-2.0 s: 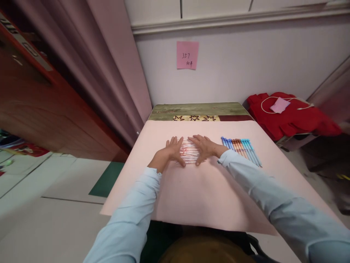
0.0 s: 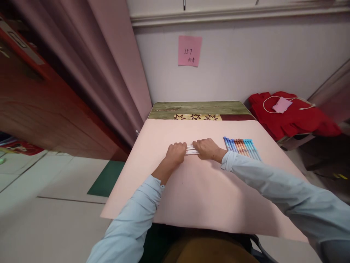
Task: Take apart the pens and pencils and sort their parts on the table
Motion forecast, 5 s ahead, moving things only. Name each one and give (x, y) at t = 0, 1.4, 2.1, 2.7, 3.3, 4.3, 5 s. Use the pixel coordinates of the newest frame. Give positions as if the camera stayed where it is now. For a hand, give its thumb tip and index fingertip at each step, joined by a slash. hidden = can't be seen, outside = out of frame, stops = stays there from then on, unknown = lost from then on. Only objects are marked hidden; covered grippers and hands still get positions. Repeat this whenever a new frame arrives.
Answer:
bunch of pink clear pen caps: hidden (165, 144) (169, 146) (168, 146) (172, 139) (169, 139) (169, 139)
left hand: (182, 153)/(185, 149) (167, 142)/(160, 138) (176, 152)/(173, 137) (174, 154)/(164, 139) (175, 147)/(174, 134) unknown

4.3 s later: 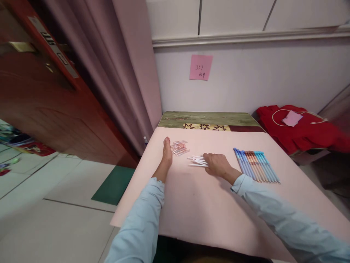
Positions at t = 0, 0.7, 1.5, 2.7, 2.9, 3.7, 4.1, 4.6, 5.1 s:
bunch of white pens (refills): (199, 161) (200, 162) (200, 163) (187, 162) (187, 162) (187, 146) (174, 155) stops
bunch of clear pen barrels: hidden hidden hidden (197, 143) (195, 142) (197, 152) (197, 144) (198, 146) (200, 146)
right hand: (209, 167)/(206, 160) (209, 168)/(207, 161) (204, 165)/(203, 160) (199, 146)/(199, 140) (198, 146)/(197, 139) (200, 155)/(197, 149) (201, 147)/(199, 141) (197, 157)/(195, 136) (198, 153)/(197, 138)

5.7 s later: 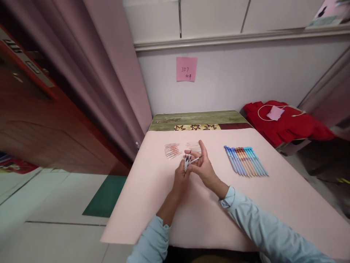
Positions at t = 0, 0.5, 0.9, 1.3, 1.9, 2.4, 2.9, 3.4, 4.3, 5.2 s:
bunch of white pens (refills): (187, 163) (193, 166) (186, 164) (190, 164) (188, 162) (186, 154) (186, 151) stops
bunch of blue and brown mechanical pencils: (246, 161) (246, 161) (246, 161) (246, 161) (246, 161) (246, 161) (246, 161) (246, 161) (246, 161) (239, 154)
left hand: (191, 166)/(191, 164) (197, 168)/(198, 170) (193, 163)/(193, 165) (196, 164)/(196, 165) (193, 166)/(192, 161) (193, 164)/(182, 153) (194, 167)/(188, 155) (191, 165)/(188, 157) (172, 157)/(174, 156) (192, 181)/(193, 184)
right hand: (188, 165)/(200, 142) (186, 167)/(192, 146) (199, 162)/(200, 151) (187, 171)/(189, 158) (184, 164)/(183, 164) (184, 146)/(184, 147) (182, 143)/(185, 142) (195, 152)/(198, 151) (198, 155)/(199, 156) (230, 156)/(252, 149)

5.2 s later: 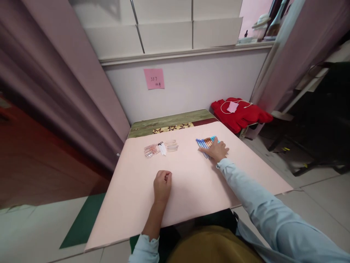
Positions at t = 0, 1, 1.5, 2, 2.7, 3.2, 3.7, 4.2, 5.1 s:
bunch of blue and brown mechanical pencils: (207, 145) (194, 150) (183, 166) (175, 176) (165, 175) (165, 175) (173, 174) (169, 180) (166, 178)
small teal pencil cap: hidden (196, 140) (196, 140) (196, 140) (196, 140) (196, 140) (196, 139) (161, 164) hidden
left hand: (169, 174)/(171, 177) (168, 175)/(172, 177) (174, 175)/(167, 167) (176, 180)/(170, 166) (158, 174)/(159, 167) (156, 173)/(158, 171) (159, 174)/(162, 167) (153, 176)/(156, 170) (153, 176)/(159, 171)
right hand: (200, 147)/(217, 138) (196, 159)/(202, 142) (189, 179)/(186, 160) (177, 188)/(172, 168) (166, 185)/(165, 166) (174, 183)/(167, 173) (197, 140)/(195, 137) (163, 163)/(163, 162) (166, 187)/(162, 172)

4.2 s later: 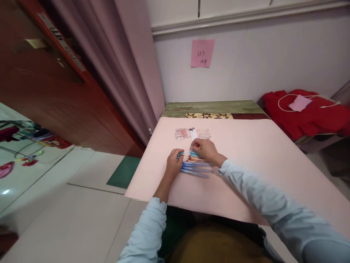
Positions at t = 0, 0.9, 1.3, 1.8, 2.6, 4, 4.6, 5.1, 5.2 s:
bunch of blue and brown mechanical pencils: (196, 165) (193, 162) (194, 162) (196, 162) (198, 161) (206, 160) (204, 161) (203, 164) (204, 164)
light blue mechanical pencil: hidden hidden hidden hidden hidden (207, 148) (202, 149) (200, 155) (201, 155)
left hand: (181, 156)/(185, 152) (182, 157)/(187, 153) (183, 163)/(188, 154) (181, 159)/(187, 154) (164, 148)/(171, 144) (198, 170)/(195, 158) (194, 168)/(192, 158) (197, 169)/(193, 158) (196, 162)/(193, 154)
right hand: (193, 147)/(194, 146) (193, 171)/(191, 156) (197, 170)/(194, 157) (201, 170)/(197, 159) (200, 167)/(203, 151) (223, 154)/(218, 148) (209, 149)/(206, 146) (205, 154)/(201, 153) (208, 152)/(203, 151)

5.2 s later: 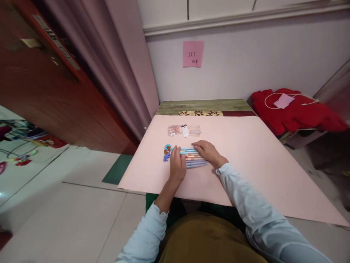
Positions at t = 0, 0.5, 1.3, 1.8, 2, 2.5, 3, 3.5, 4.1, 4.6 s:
light blue mechanical pencil: (189, 150) (190, 149) (189, 145) (191, 147) (192, 146) (192, 146) (193, 146) (191, 143) (193, 142) (195, 142)
left hand: (184, 156)/(182, 149) (183, 151)/(185, 147) (183, 146)/(184, 143) (188, 147)/(188, 148) (188, 147)/(188, 148) (188, 147)/(188, 148) (188, 147)/(189, 147) (188, 144)/(189, 145) (184, 143)/(186, 143) (181, 147)/(185, 145)

